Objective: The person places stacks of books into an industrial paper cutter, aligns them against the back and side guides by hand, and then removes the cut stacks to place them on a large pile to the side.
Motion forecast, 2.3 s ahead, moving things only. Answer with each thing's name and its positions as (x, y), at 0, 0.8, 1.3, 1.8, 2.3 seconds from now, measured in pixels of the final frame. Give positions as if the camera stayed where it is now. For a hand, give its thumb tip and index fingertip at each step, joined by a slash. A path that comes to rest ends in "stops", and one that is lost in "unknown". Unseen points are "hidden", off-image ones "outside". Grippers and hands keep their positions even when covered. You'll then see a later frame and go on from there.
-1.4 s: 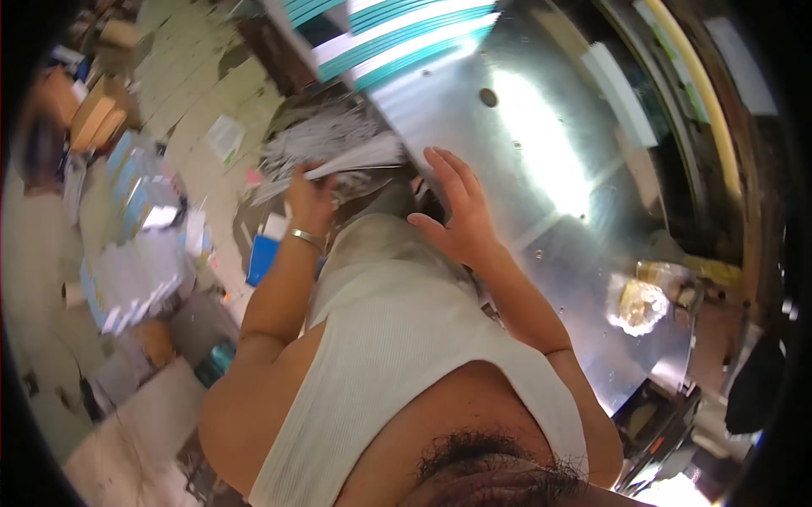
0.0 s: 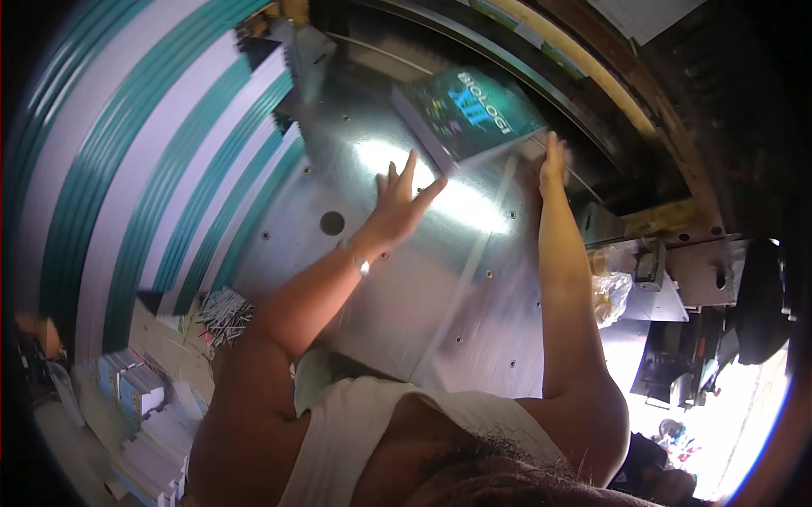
stack of teal Biologi books: (467, 118) (387, 281) (377, 281) (387, 268) (378, 284)
left hand: (441, 180)/(411, 154) (450, 311)/(408, 252) (441, 308)/(404, 250) unknown
right hand: (553, 133)/(554, 136) (439, 265)/(454, 215) (444, 270)/(457, 231) (446, 264)/(459, 224) (454, 246)/(457, 208)

